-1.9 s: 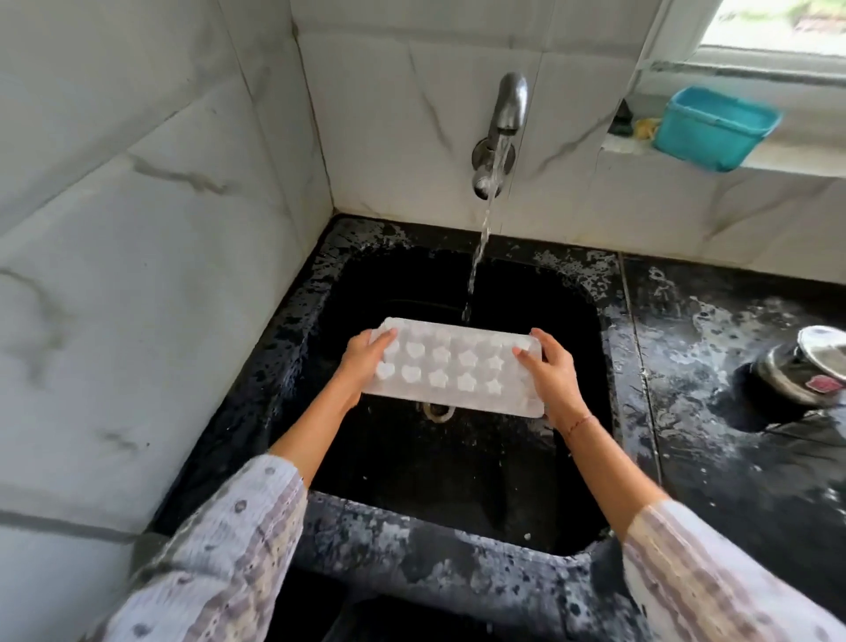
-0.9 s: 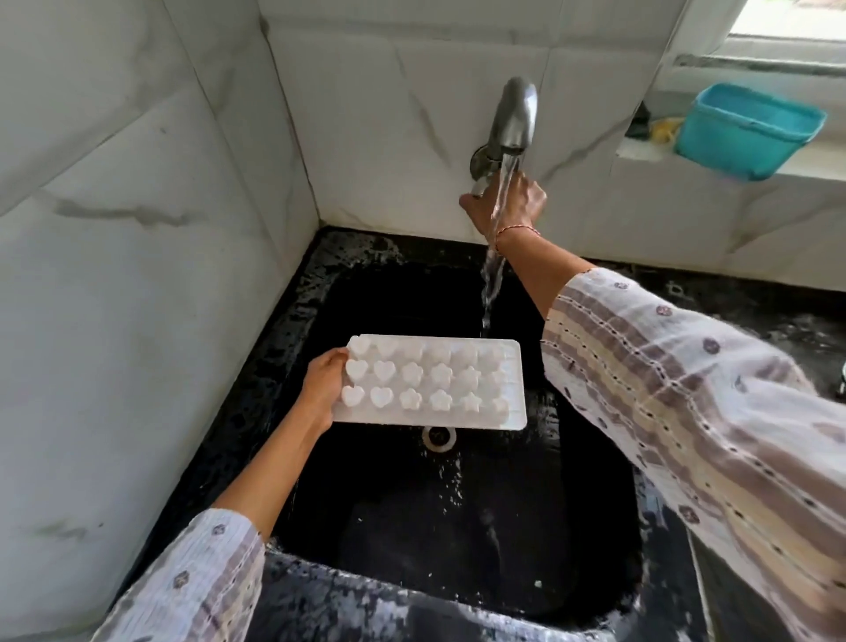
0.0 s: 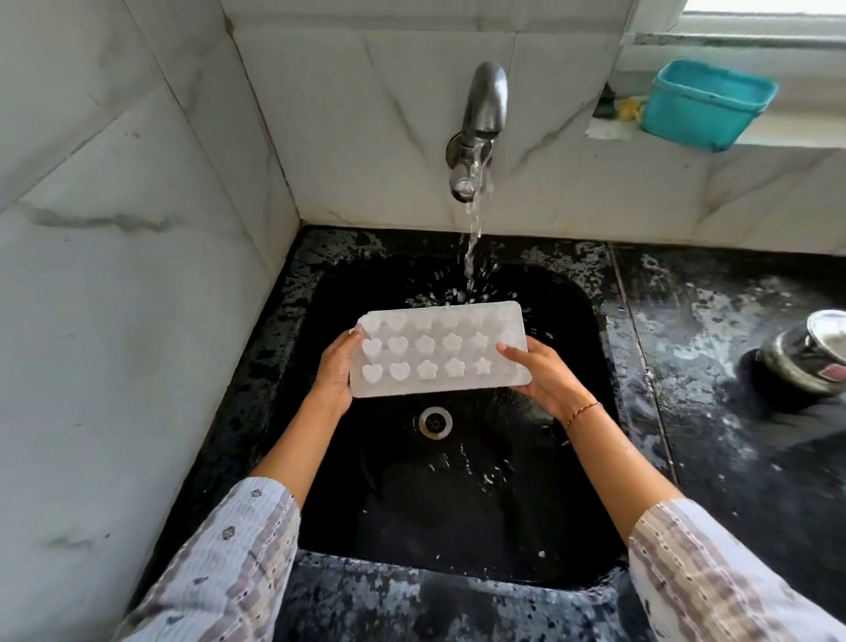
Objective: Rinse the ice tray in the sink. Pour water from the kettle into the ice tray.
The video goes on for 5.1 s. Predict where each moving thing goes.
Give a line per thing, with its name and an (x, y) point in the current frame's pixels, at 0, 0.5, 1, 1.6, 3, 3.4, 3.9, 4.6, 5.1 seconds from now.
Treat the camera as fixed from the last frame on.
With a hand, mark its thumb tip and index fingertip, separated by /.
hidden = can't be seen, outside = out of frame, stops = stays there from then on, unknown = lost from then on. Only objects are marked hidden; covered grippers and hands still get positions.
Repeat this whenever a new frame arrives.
white plastic ice tray: (440, 349) (459, 380) (466, 366) (477, 390) (480, 390) (470, 367) (471, 353) (554, 378) (796, 459)
left hand: (368, 328)/(375, 330) (382, 371)/(388, 361) (379, 368)/(382, 353) (397, 380)/(398, 369) (389, 387)/(381, 364) (381, 360)/(384, 349) (369, 355)/(378, 356) (456, 334)/(458, 335) (672, 401)/(677, 398)
right hand: (495, 349)/(493, 344) (518, 368)/(515, 378) (528, 389)/(527, 364) (553, 370)/(550, 378) (563, 376)/(544, 372) (554, 364)/(554, 356) (562, 363)/(557, 359) (652, 381)/(642, 379) outside

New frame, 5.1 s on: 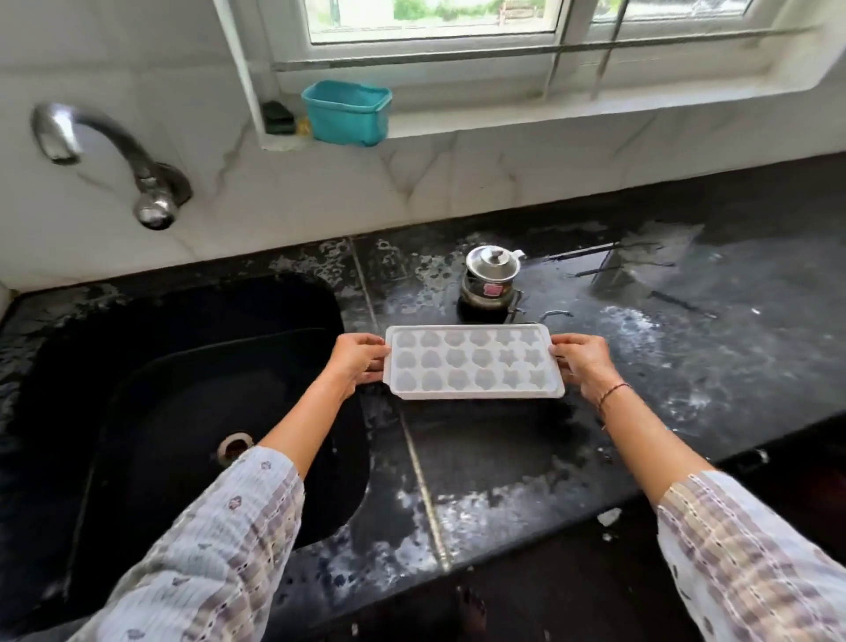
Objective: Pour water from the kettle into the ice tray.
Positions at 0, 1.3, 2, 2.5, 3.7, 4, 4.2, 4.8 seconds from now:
white plastic ice tray: (472, 361) (497, 354) (497, 354) (497, 354) (488, 357) stops
small steel kettle with lid: (490, 278) (490, 275) (513, 277) (572, 285) (604, 322) stops
left hand: (388, 350)/(387, 346) (498, 291)/(472, 267) (519, 291)/(508, 261) (575, 294)/(562, 264) (404, 333)/(405, 332) stops
right hand: (551, 352)/(544, 341) (519, 268)/(508, 246) (536, 257)/(541, 261) (590, 255)/(592, 247) (617, 289)/(628, 280) (612, 287)/(622, 278) stops

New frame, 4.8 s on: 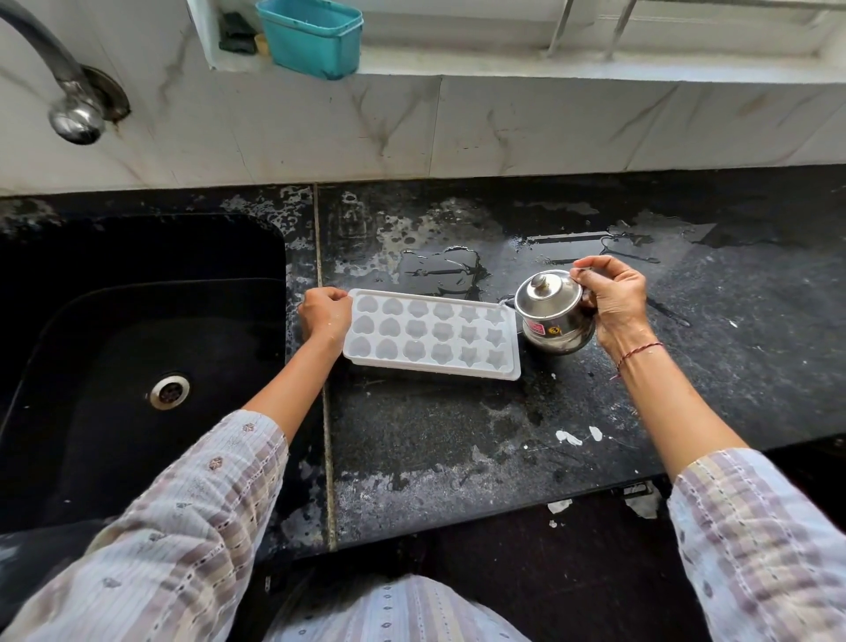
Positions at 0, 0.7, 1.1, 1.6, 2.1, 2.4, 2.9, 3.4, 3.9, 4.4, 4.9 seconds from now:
small steel kettle with lid: (554, 311) (554, 310) (554, 309) (561, 329) (557, 333) (556, 334) (556, 331) (559, 332) (561, 334) (562, 349) (561, 352)
right hand: (568, 274)/(577, 265) (570, 273)/(579, 265) (576, 276)/(587, 266) (584, 294)/(596, 287) (575, 296)/(585, 290) (576, 299)/(585, 289) (576, 299)/(582, 288) (580, 298)/(585, 288) (582, 300)/(592, 294) (585, 313)/(593, 307) (583, 315)/(592, 308)

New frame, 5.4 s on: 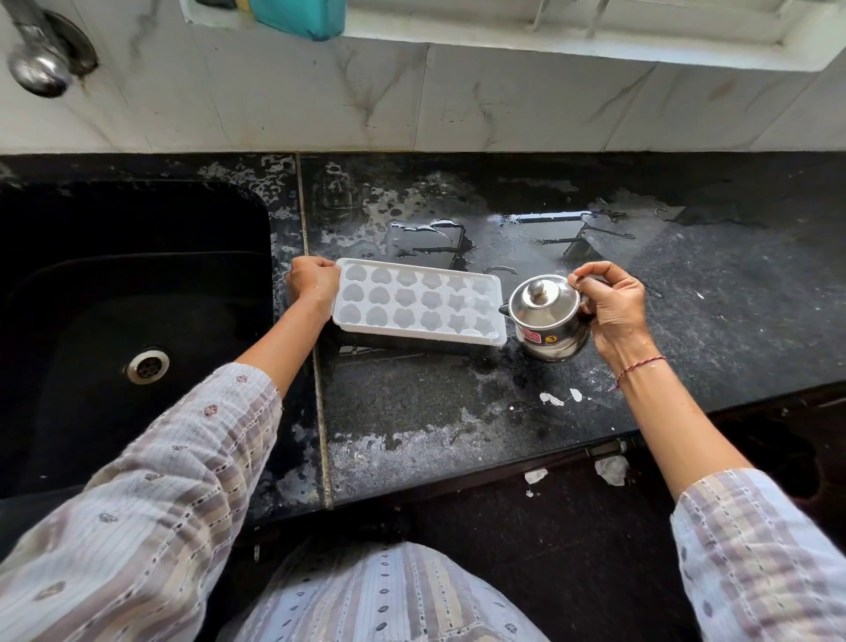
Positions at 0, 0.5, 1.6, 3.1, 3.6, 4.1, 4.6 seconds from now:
small steel kettle with lid: (547, 316) (548, 316) (525, 307) (531, 300) (526, 290) (521, 284) (522, 280)
right hand: (568, 284)/(577, 274) (571, 283)/(578, 273) (545, 270)/(553, 260) (551, 261)/(557, 251) (545, 251)/(556, 241) (539, 245)/(547, 232) (540, 241)/(547, 229)

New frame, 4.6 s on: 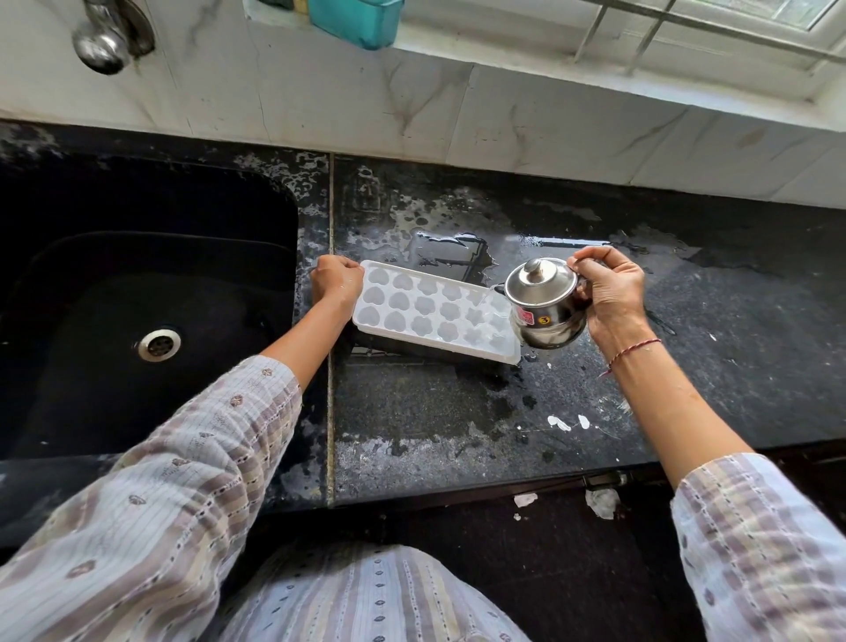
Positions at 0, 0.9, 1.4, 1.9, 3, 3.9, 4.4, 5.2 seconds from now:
small steel kettle with lid: (545, 302) (552, 304) (551, 299) (545, 289) (547, 283) (539, 277) (523, 275) (522, 272)
right hand: (566, 265)/(575, 255) (571, 269)/(580, 258) (574, 263)/(587, 254) (567, 250)/(577, 241) (567, 246)/(574, 236) (561, 239)/(571, 231) (544, 238)/(550, 228) (544, 232)/(544, 223)

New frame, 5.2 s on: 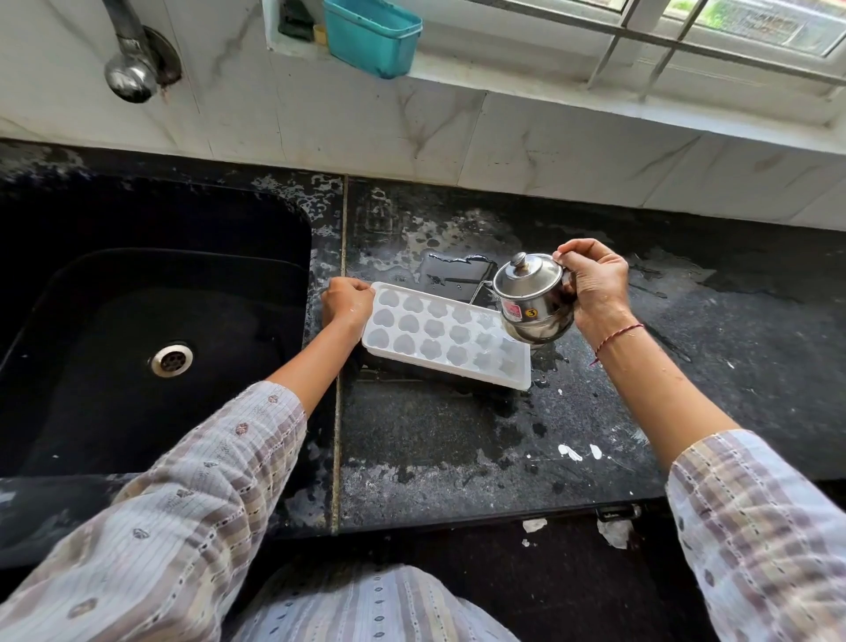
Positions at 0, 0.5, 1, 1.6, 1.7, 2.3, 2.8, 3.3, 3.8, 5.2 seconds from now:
small steel kettle with lid: (533, 298) (532, 297) (534, 297) (535, 299) (534, 300) (531, 313) (530, 316) (530, 316) (533, 318) (534, 340)
right hand: (556, 259)/(556, 250) (554, 260)/(555, 249) (555, 257)/(555, 249) (555, 262)/(561, 253) (556, 262)/(564, 253) (553, 277)/(560, 267) (551, 277)/(556, 269) (550, 280)/(553, 269) (553, 279)/(554, 270) (554, 300)/(557, 294)

